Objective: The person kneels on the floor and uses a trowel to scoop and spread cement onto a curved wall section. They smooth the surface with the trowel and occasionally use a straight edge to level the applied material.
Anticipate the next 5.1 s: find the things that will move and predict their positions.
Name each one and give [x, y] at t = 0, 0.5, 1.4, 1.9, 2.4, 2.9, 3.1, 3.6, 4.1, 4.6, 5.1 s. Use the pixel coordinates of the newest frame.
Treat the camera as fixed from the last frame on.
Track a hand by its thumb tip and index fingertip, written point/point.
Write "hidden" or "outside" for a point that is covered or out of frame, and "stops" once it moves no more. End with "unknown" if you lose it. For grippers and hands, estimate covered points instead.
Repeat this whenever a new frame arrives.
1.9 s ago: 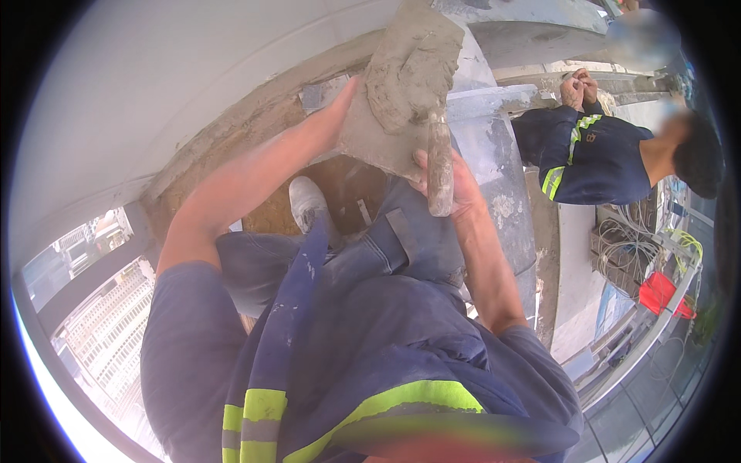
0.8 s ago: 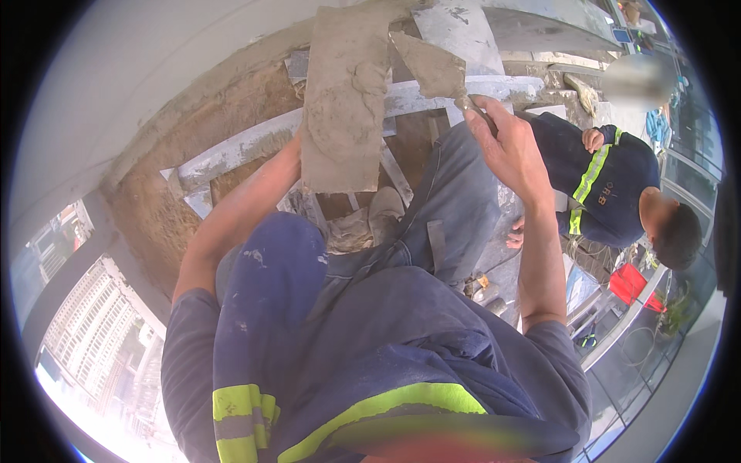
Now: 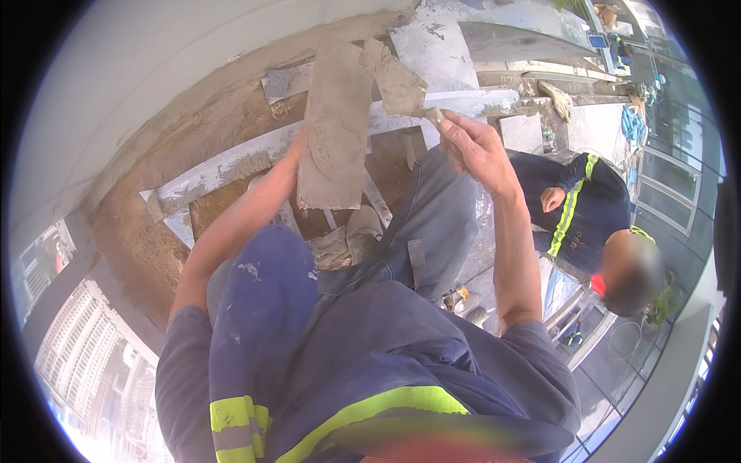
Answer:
rectangular mortar board: [336, 124] [329, 128] [322, 130] [320, 131] [311, 129] [278, 131] [250, 141] [167, 198] [113, 226] [110, 225] [137, 268]
cement-covered trowel: [404, 89] [434, 16] [432, 18] [428, 18] [403, 21] [332, 89] [351, 62] [244, 132] [139, 199] [122, 212] [163, 164]
left hand: [331, 113]/[354, 116] [323, 113]/[349, 116] [308, 118]/[337, 120] [307, 120]/[334, 121] [301, 120]/[328, 121] [266, 139]/[289, 131] [249, 141]/[269, 129] [156, 202]/[160, 182] [104, 225]/[106, 209] [102, 227]/[103, 214] [134, 270]/[133, 260]
right hand: [446, 121]/[434, 119] [461, 41]/[454, 29] [469, 38]/[452, 25] [463, 44]/[449, 30] [434, 45]/[429, 29] [367, 111]/[365, 95] [392, 79]/[386, 62] [269, 144]/[269, 118] [165, 192]/[164, 176] [146, 196]/[138, 189] [179, 164]/[177, 149]

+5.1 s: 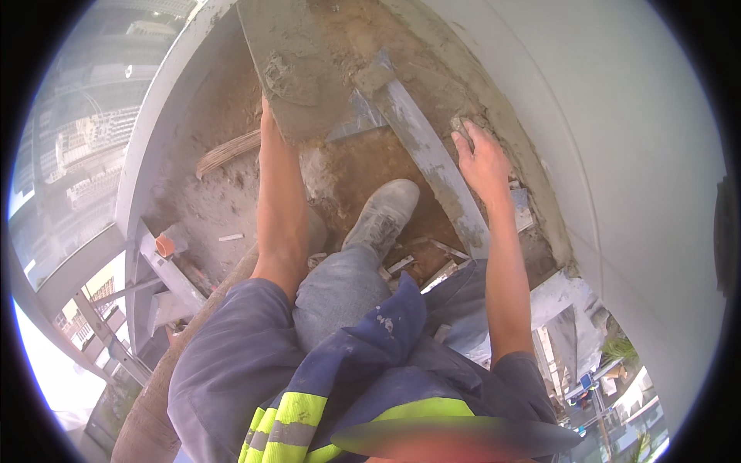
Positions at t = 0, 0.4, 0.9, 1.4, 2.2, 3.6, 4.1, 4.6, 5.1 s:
rectangular mortar board: [295, 64] [318, 103] [342, 113] [321, 114] [321, 83] [313, 88] [310, 91] [307, 92] [313, 72]
cement-covered trowel: [452, 106] [393, 65] [388, 90] [390, 106] [460, 88] outside outside outside outside
left hand: [293, 61]/[305, 55] [312, 102]/[319, 98] [334, 110]/[339, 108] [305, 128]/[314, 120] [312, 117]/[320, 110] [304, 109]/[314, 101] [302, 114]/[312, 106] [301, 114]/[311, 106] [302, 76]/[313, 67]
right hand: [459, 137]/[468, 124] [418, 77]/[423, 75] [414, 104]/[420, 103] [438, 148]/[441, 131] [471, 134]/[476, 120] [378, 11]/outside [362, 19]/[371, 2] outside [383, 7]/outside

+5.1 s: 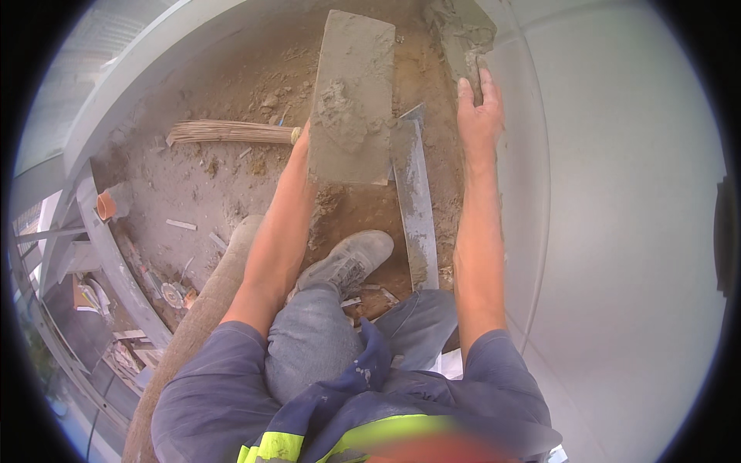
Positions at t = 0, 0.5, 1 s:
rectangular mortar board: [353, 98] [394, 71] [364, 110]
cement-covered trowel: [467, 41] [429, 90] [444, 14]
left hand: [342, 98]/[354, 92] [404, 61]/[414, 59] [350, 97]/[356, 99]
right hand: [463, 82]/[481, 68] [454, 157]/[458, 139] [451, 33]/[457, 21]

